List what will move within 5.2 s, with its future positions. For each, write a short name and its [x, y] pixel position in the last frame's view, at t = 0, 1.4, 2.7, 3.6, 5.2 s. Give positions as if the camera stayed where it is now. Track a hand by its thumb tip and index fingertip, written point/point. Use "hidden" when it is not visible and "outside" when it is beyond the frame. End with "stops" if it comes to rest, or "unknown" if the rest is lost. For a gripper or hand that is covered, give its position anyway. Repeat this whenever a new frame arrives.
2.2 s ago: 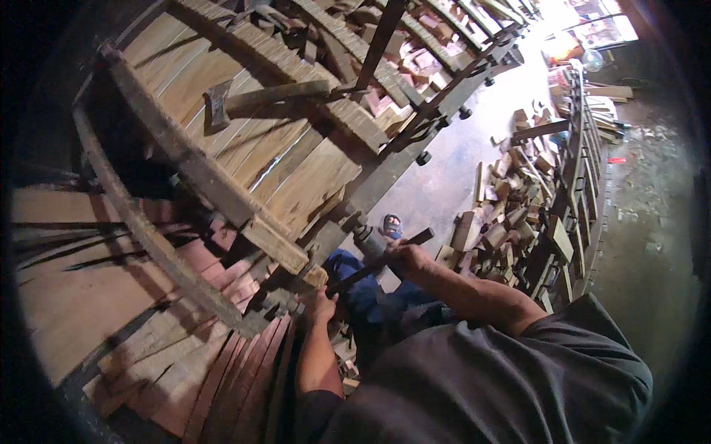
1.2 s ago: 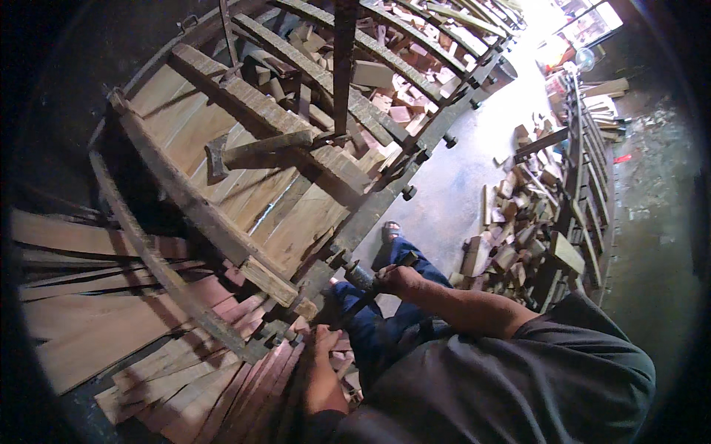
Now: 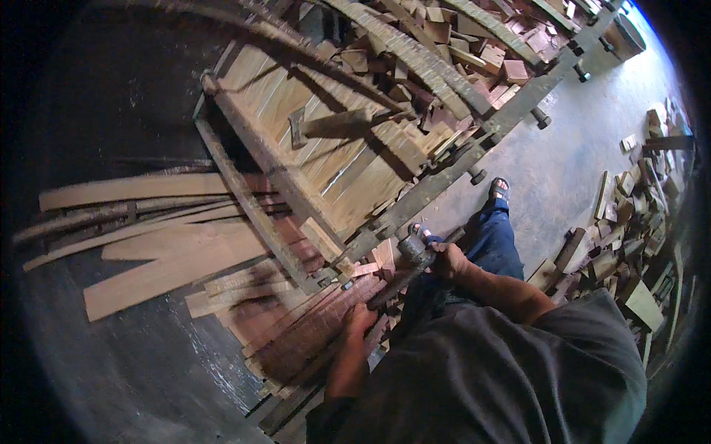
metal T-handle socket wrench: [418, 264] [497, 222] [491, 225] [491, 211] [487, 197]
left hand: [379, 313]/[372, 309] [456, 246]/[451, 242] [443, 273]/[434, 271] [462, 236]/[452, 238] [463, 273]/[445, 268]
right hand: [433, 246]/[424, 245] [501, 201]/[496, 194] [505, 197]/[495, 198] [491, 188]/[493, 180] [491, 203]/[485, 197]

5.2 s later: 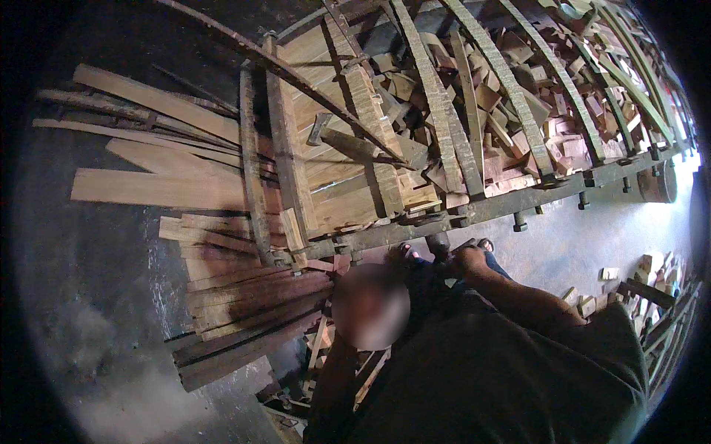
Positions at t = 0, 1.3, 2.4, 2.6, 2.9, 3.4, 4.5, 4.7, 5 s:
metal T-handle socket wrench: [440, 260] [440, 271] [446, 281] [446, 283] [445, 286] [449, 284] [440, 270] [438, 268] [432, 261]
left hand: [387, 308]/[377, 296] [374, 317]/[371, 308] [398, 287]/[391, 279] [400, 290]/[393, 285] [408, 290]/[402, 283] [425, 274]/[418, 281] [396, 290]/[387, 287] [380, 291]/[373, 287] [369, 290]/[362, 286]
right hand: [442, 266]/[442, 258] [456, 261]/[448, 261] [453, 277]/[452, 276] [456, 274]/[456, 273] [451, 273]/[452, 273] [452, 277]/[457, 275] [445, 277]/[450, 276] [444, 277]/[446, 273] [393, 293]/[386, 281]

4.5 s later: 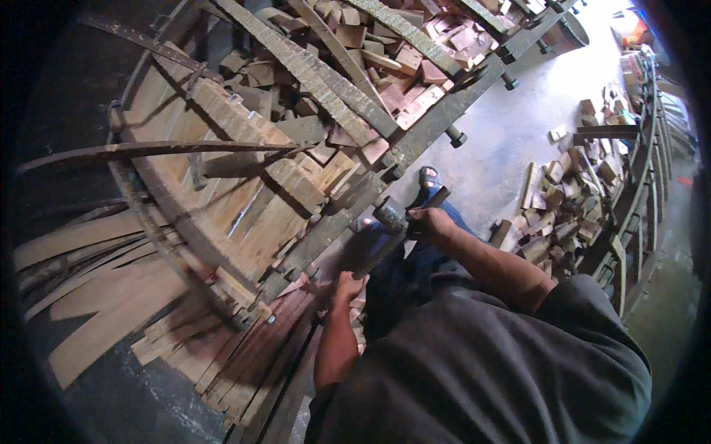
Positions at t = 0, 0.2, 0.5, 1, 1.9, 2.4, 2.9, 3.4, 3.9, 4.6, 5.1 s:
metal T-handle socket wrench: [400, 231] [397, 229] [387, 226] [385, 234] [401, 234] [409, 238] [411, 239] [399, 235] [382, 233] [373, 240] [390, 224]
left hand: [371, 277]/[361, 278] [358, 285]/[349, 285] [347, 291]/[338, 291] [352, 307]/[343, 306] [371, 314]/[361, 311] [368, 300]/[359, 298] [375, 274]/[366, 274] [366, 282]/[356, 279] [349, 298]/[342, 293] [343, 317]/[330, 317] [368, 302]/[356, 301]
right hand: [410, 234]/[414, 230] [409, 236]/[408, 231] [370, 284]/[356, 277] [374, 284]/[359, 280] [406, 208]/[397, 211] [420, 216]/[420, 218] [421, 218]/[421, 218] [410, 222]/[409, 220] [425, 205]/[422, 204] [436, 183]/[433, 188] [390, 201]/[383, 206]

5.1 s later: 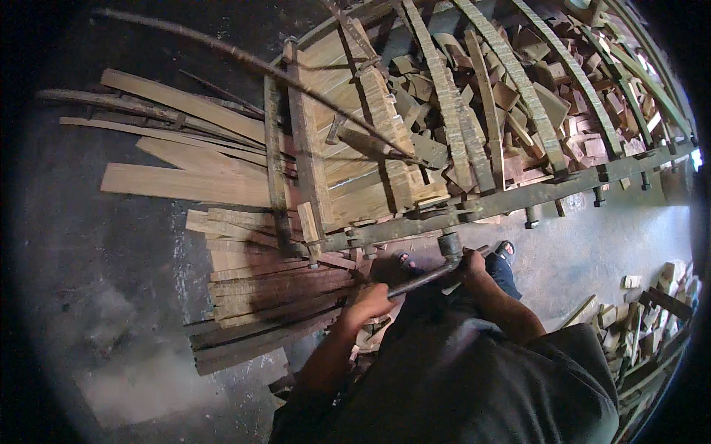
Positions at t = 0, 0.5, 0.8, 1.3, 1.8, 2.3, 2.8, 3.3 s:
metal T-handle socket wrench: [449, 264] [462, 279] [424, 298] [401, 295] [396, 299] [381, 294] [381, 294] [388, 285]
left hand: [392, 303]/[384, 298] [400, 315]/[411, 294] [361, 317]/[368, 307] [354, 309]/[354, 303] [365, 302]/[368, 295] [334, 302]/[334, 294] [304, 289]/[311, 291] [310, 291]/[315, 296]
right hand: [462, 249]/[455, 250] [477, 274]/[485, 271] [442, 287]/[442, 287] [406, 288]/[408, 287] [393, 299]/[387, 298] [397, 290]/[396, 291] [403, 287]/[401, 290] [337, 303]/[329, 292]

